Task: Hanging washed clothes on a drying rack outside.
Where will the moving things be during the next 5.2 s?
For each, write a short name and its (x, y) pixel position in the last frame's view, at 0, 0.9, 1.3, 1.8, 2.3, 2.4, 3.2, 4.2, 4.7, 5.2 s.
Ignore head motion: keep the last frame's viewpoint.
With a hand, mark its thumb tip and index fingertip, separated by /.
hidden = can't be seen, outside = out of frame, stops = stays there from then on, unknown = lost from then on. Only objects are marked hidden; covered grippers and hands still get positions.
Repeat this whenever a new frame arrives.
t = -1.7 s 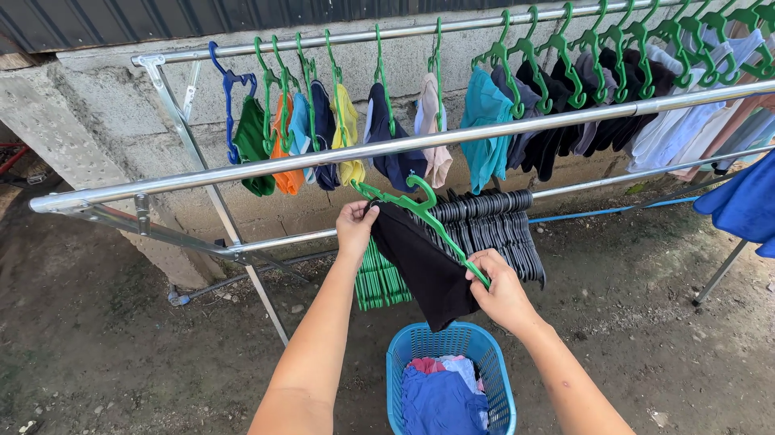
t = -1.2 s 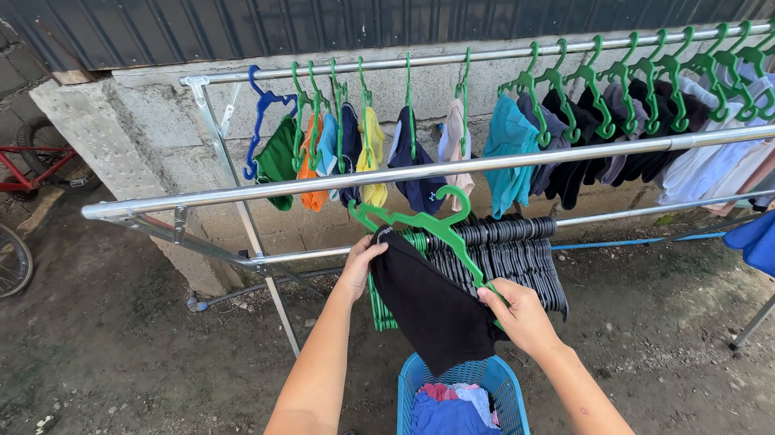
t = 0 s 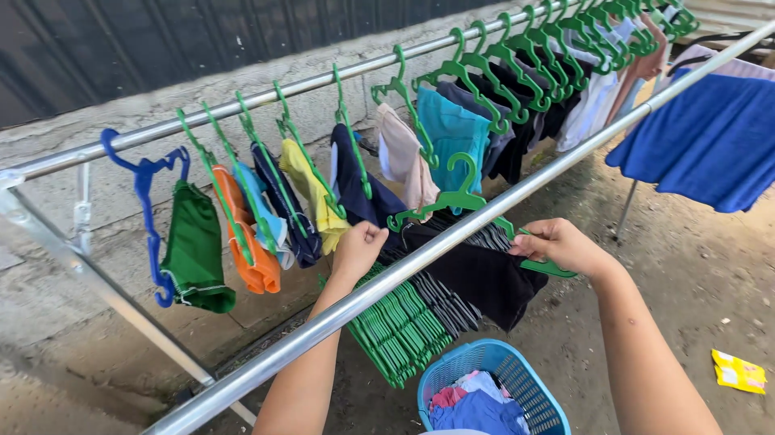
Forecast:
black underwear: (478, 275) (464, 296) (414, 302) (343, 169) (337, 172) (340, 166) (383, 182) stops
green plastic hanger: (466, 203) (431, 231) (397, 212) (342, 103) (337, 112) (393, 148) stops
navy underwear: (361, 187) (357, 174) (375, 163) (380, 187) (401, 177) (406, 183) (430, 180) stops
green plastic hanger: (349, 130) (361, 116) (373, 111) (367, 101) (378, 117) (379, 110) (455, 140) stops
small blue shirt: (478, 414) (478, 414) (478, 414) (478, 414) (478, 414) (478, 414) (478, 414) outside (479, 399) (504, 400)
left hand: (390, 239)/(379, 247) (404, 180)/(380, 158) (386, 158)/(365, 151) (369, 190)/(346, 181) (382, 210)/(363, 199) (389, 212)/(370, 203) (504, 389)/(497, 388) outside outside (473, 404)/(467, 400)
right hand: (518, 240)/(514, 247) (483, 265)/(489, 268) (438, 251)/(437, 250) (365, 144)/(375, 147) (351, 161)/(361, 156) (352, 176)/(373, 144) (528, 382)/(521, 382) outside (498, 422)/(492, 421) (524, 404)/(520, 400)

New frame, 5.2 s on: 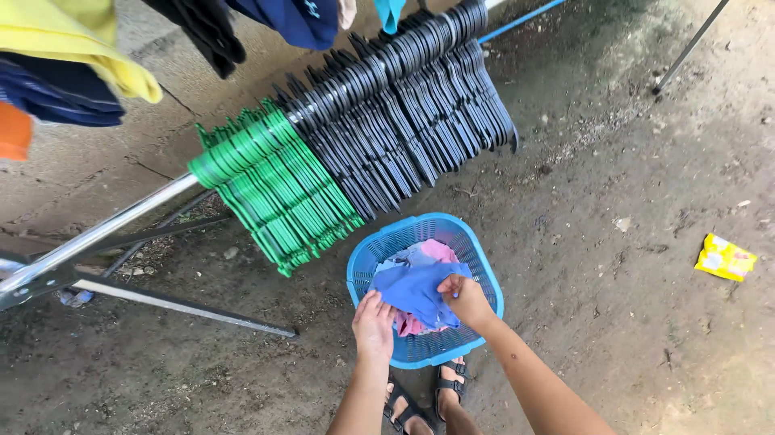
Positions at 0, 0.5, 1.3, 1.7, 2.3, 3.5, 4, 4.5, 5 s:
small blue shirt: (418, 291) (389, 330) (386, 311) (411, 337) (410, 335) (388, 308) (395, 336) (410, 317) (413, 311)
left hand: (377, 295)/(375, 289) (340, 317)/(376, 325) (314, 264)/(330, 261) (322, 262)/(360, 251) (372, 333)/(366, 307) (189, 339)/(216, 311) (194, 347)/(241, 270) (56, 389)/(165, 339) (52, 423)/(134, 321)
right hand: (442, 295)/(440, 291) (421, 326)/(414, 312) (470, 249)/(435, 251) (433, 282)/(421, 274) (465, 251)/(437, 247) (518, 220)/(501, 208) (624, 202)/(460, 202) (639, 172)/(588, 156) (646, 172)/(589, 146)

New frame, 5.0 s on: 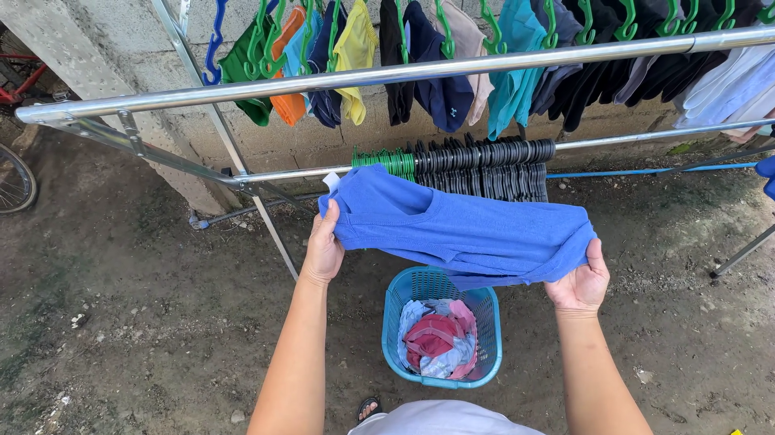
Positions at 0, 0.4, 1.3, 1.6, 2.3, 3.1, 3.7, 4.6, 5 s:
small blue shirt: (460, 232) (490, 247) (450, 256) (431, 261) (448, 268) (454, 255) (464, 298) (325, 250) (303, 232)
left hand: (329, 201)/(354, 190) (436, 294)/(412, 246) (432, 227)/(459, 230) (396, 223)/(417, 223) (414, 231)/(420, 240) (391, 209)/(384, 199) (425, 238)/(434, 252) (314, 200)/(337, 211) (304, 214)/(307, 204)
right hand: (599, 240)/(574, 218) (492, 220)/(457, 224) (434, 286)/(440, 278) (453, 260)/(443, 260) (486, 228)/(480, 235) (543, 200)/(523, 195) (430, 248)/(424, 246) (343, 183)/(334, 184) (358, 214)/(365, 210)

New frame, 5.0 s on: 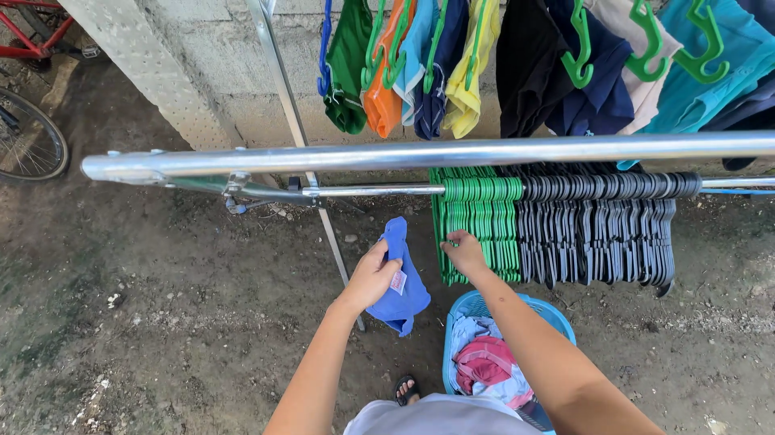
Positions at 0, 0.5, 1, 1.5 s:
small blue shirt: (398, 284) (388, 241) (401, 267) (388, 245)
green plastic hanger: (437, 227) (435, 215) (431, 183) (447, 227)
left hand: (403, 264)/(402, 247) (382, 235)/(381, 220) (373, 234)/(377, 222) (420, 237)/(404, 210)
right hand: (441, 244)/(446, 238) (450, 245)/(462, 233) (438, 246)/(444, 225) (455, 242)/(466, 238)

